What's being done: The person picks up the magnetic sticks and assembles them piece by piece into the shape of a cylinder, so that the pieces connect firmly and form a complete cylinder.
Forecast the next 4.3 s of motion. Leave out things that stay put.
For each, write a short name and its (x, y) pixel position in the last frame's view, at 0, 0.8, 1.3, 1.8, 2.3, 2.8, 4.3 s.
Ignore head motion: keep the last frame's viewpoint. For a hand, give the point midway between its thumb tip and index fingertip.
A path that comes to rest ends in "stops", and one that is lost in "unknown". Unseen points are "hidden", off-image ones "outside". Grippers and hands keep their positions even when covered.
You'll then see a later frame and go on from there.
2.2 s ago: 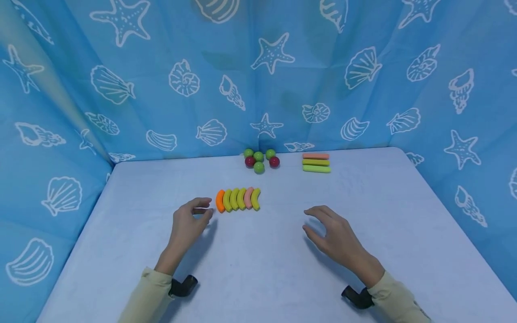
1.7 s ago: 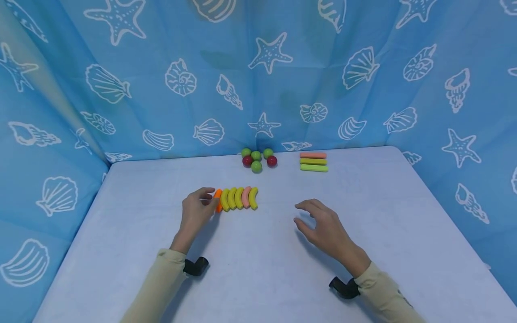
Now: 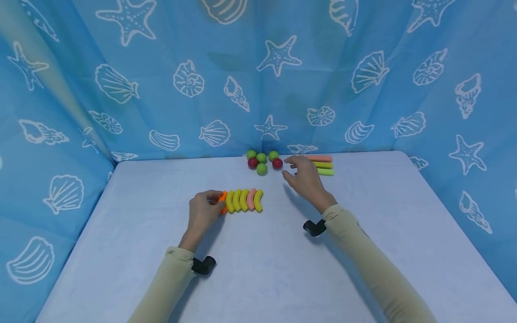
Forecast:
orange curved magnetic stick: (223, 201) (222, 201) (222, 201) (222, 201) (222, 201) (218, 203) (246, 226)
red magnetic ball: (277, 164) (277, 163) (277, 163) (279, 164) (284, 166) (288, 174) (294, 221)
left hand: (230, 197) (229, 197) (229, 196) (228, 197) (229, 197) (226, 196) (251, 218)
right hand: (286, 166) (278, 163) (276, 164) (277, 165) (282, 166) (287, 173) (292, 218)

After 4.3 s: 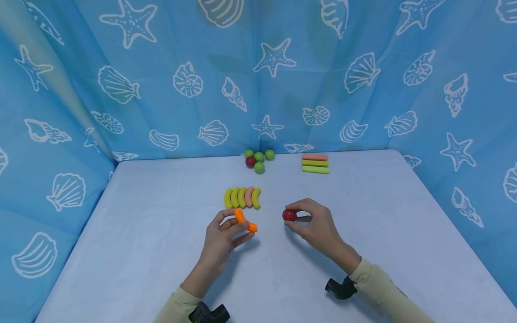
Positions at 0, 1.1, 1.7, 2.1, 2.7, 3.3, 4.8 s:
orange curved magnetic stick: (244, 222) (257, 228) (259, 228) (258, 224) (254, 228) (248, 229) (245, 235)
red magnetic ball: (289, 215) (277, 238) (276, 239) (275, 237) (272, 239) (267, 241) (263, 246)
left hand: (248, 214) (262, 220) (265, 219) (269, 227) (275, 232) (270, 233) (264, 237)
right hand: (288, 214) (276, 236) (275, 237) (275, 235) (273, 237) (271, 239) (266, 198)

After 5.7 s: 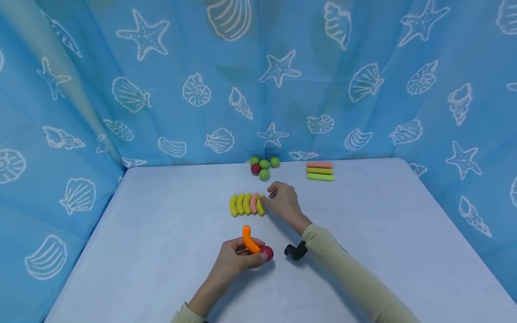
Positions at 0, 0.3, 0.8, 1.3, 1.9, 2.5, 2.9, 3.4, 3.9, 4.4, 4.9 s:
yellow curved magnetic stick: (259, 205) (260, 205) (262, 204) (267, 206) (276, 209) (275, 210) (275, 210) (276, 207) (278, 205) (279, 202) (288, 205)
right hand: (268, 194) (266, 195) (265, 196) (268, 199) (278, 206) (277, 210) (277, 208) (276, 209) (277, 206) (281, 202) (288, 201)

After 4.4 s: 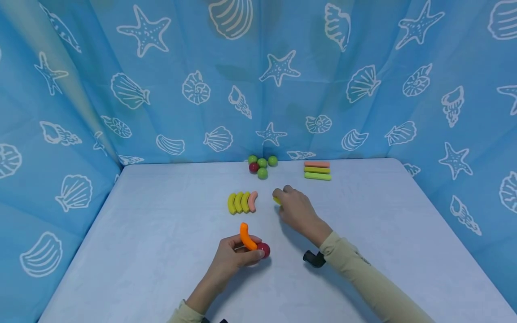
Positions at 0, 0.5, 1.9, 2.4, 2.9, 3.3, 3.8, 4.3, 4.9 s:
orange curved magnetic stick: (246, 239) (244, 236) (245, 233) (247, 233) (249, 223) (252, 223) (258, 226) (262, 228) (266, 228)
yellow curved magnetic stick: (278, 200) (287, 202) (286, 230) (282, 236) (279, 242) (278, 249) (276, 258) stops
left hand: (266, 241) (265, 239) (268, 234) (268, 235) (261, 230) (261, 230) (264, 232) stops
right hand: (279, 201) (286, 199) (288, 220) (286, 226) (287, 234) (285, 243) (284, 253) (282, 258) (280, 260)

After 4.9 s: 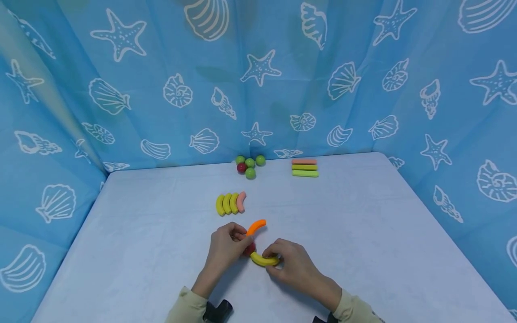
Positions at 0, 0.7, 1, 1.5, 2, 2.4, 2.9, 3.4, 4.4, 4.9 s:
right hand: (268, 258) (281, 239) (286, 233) (284, 229) (284, 221) (281, 203) (271, 187) (260, 174) (251, 174) (255, 176)

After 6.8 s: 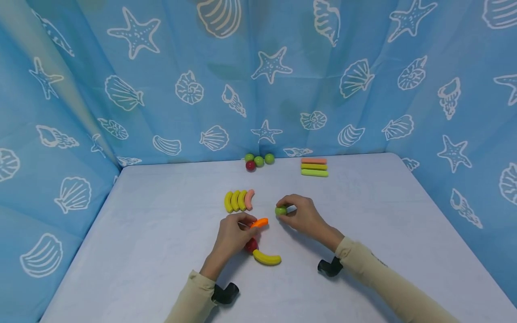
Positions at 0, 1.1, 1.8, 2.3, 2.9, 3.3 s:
green magnetic ball: (281, 211) (275, 221) stops
left hand: (262, 222) (262, 222) (259, 226) (261, 234) (280, 257) (280, 258)
right hand: (281, 210) (276, 221) stops

